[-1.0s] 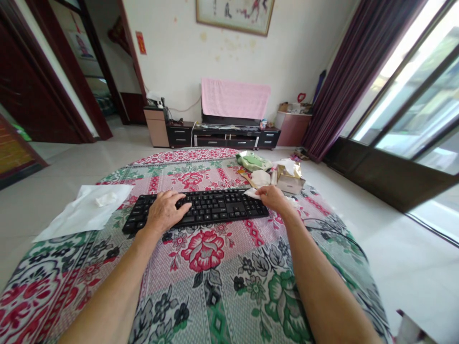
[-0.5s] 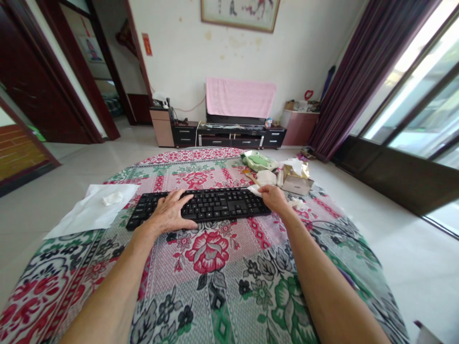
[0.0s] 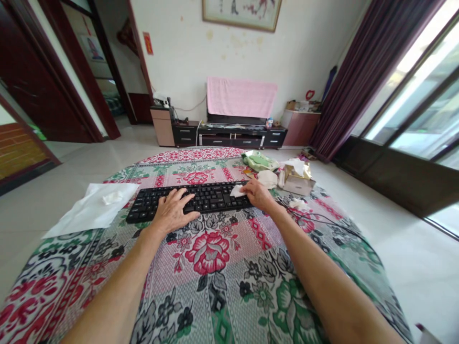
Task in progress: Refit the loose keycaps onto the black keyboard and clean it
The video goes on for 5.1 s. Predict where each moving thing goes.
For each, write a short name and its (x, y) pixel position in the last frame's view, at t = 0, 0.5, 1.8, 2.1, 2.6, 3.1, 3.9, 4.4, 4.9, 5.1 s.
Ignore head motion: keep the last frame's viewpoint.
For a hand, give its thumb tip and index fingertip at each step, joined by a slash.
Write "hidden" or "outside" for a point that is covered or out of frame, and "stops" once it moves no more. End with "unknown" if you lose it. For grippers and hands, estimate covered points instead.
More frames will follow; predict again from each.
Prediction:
small white wipe: (237, 191) (237, 198) (244, 189) (226, 193) (228, 200) (211, 197) (227, 186) (202, 196) (214, 194) (211, 197)
left hand: (197, 213)/(194, 196) (197, 213)/(194, 196) (197, 212)/(194, 195) (197, 212)/(194, 195) (197, 213)/(194, 196) (197, 213)/(194, 195) (197, 213)/(192, 195) (203, 200)/(204, 192) (211, 194)/(212, 191) (208, 198)/(210, 198)
right hand: (248, 190)/(241, 191) (250, 198)/(240, 198) (254, 193)/(248, 191) (235, 196)/(229, 196) (238, 203)/(232, 203) (220, 199)/(215, 199) (234, 189)/(230, 189) (206, 197)/(201, 193) (239, 190)/(235, 188) (238, 190)/(234, 188)

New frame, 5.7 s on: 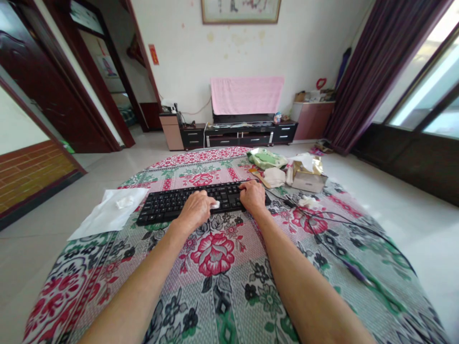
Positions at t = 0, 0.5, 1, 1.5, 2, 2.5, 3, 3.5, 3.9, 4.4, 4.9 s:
small white wipe: (215, 204) (221, 208) (208, 207) (172, 209) (159, 216) (189, 207) (179, 204) (160, 201) (153, 192) (149, 205) (151, 210)
left hand: (211, 204)/(215, 207) (217, 208)/(223, 209) (203, 205)/(208, 206) (166, 207)/(173, 208) (152, 216)/(160, 216) (182, 206)/(189, 207) (171, 205)/(177, 203) (157, 205)/(161, 200) (147, 194)/(152, 189) (143, 208)/(147, 204) (147, 214)/(155, 211)

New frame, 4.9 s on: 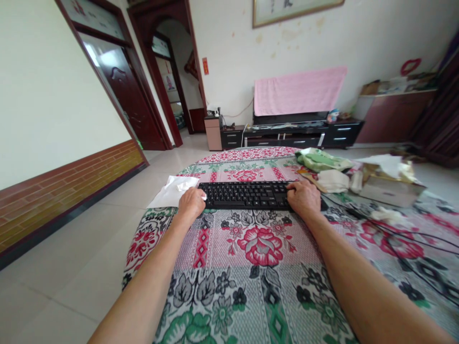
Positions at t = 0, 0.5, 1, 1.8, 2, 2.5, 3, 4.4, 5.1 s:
small white wipe: (204, 196) (253, 185) (219, 181) (203, 186) (201, 191) (202, 197) (201, 203) (209, 194) (206, 180)
left hand: (201, 198)/(206, 197) (248, 187)/(253, 188) (218, 182)/(223, 181) (199, 188)/(203, 185) (196, 192)/(201, 190) (198, 198)/(202, 197) (197, 204)/(201, 203) (204, 189)/(207, 188) (206, 179)/(208, 177)
right hand: (292, 189)/(288, 188) (293, 189)/(287, 188) (293, 189)/(288, 188) (293, 189)/(288, 188) (292, 189)/(288, 188) (292, 189)/(288, 189) (293, 189)/(288, 188) (292, 189)/(288, 188) (281, 183)/(276, 182)

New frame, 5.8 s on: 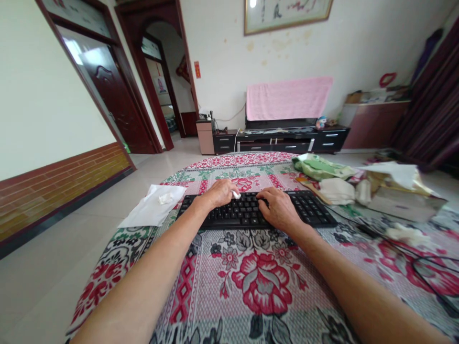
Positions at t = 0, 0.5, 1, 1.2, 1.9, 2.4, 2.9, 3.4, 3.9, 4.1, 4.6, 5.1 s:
small white wipe: (236, 195) (199, 195) (197, 192) (191, 194) (186, 194) (196, 201) (208, 199) (196, 196) (194, 204) (191, 203) (196, 207) (218, 208)
left hand: (230, 194)/(240, 197) (195, 194)/(202, 195) (194, 193)/(199, 194) (189, 195)/(194, 195) (184, 197)/(187, 197) (196, 201)/(199, 203) (204, 201)/(209, 201) (196, 198)/(199, 198) (192, 207)/(195, 208) (192, 204)/(194, 205) (197, 208)/(201, 208) (219, 211)/(219, 210)

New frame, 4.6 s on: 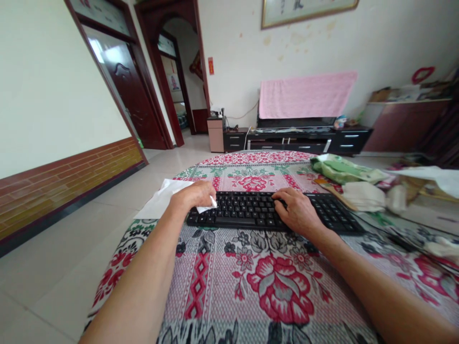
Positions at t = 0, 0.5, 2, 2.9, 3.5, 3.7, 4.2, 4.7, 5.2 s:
small white wipe: (209, 204) (232, 206) (202, 209) (207, 210) (219, 206) (242, 206) (259, 197) (257, 200) (247, 219)
left hand: (210, 205)/(214, 205) (233, 209)/(233, 208) (202, 212)/(206, 211) (205, 211)/(212, 212) (218, 207)/(221, 207) (246, 202)/(243, 203) (266, 195)/(266, 200) (255, 196)/(256, 192) (243, 224)/(243, 209)
right hand: (277, 201)/(273, 199) (277, 201)/(272, 199) (278, 200)/(273, 199) (299, 214)/(294, 208) (297, 213)/(289, 205) (277, 214)/(269, 205) (256, 204)/(253, 203) (262, 198)/(261, 189) (252, 217)/(249, 219)

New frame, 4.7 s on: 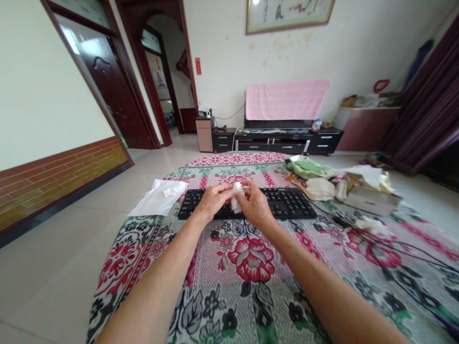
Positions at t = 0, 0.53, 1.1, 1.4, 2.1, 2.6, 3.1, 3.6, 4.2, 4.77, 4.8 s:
small white wipe: (237, 195) (229, 211) (286, 209) (245, 206) (263, 202) (292, 203) (272, 203) (292, 196) (260, 190) (278, 189) (280, 188)
left hand: (235, 191)/(237, 188) (226, 215)/(227, 203) (225, 215)/(226, 203) (225, 215)/(227, 204) (241, 211)/(240, 191) (249, 216)/(241, 193) (249, 216)/(241, 194) (248, 216)/(241, 190) (246, 215)/(235, 192) stops
right hand: (241, 193)/(240, 186) (233, 209)/(232, 211) (290, 206)/(285, 207) (255, 204)/(251, 204) (272, 202)/(267, 200) (301, 203)/(294, 201) (279, 203)/(272, 202) (298, 197)/(291, 194) (264, 189)/(260, 189) (285, 188)/(280, 187) (287, 188)/(281, 187)

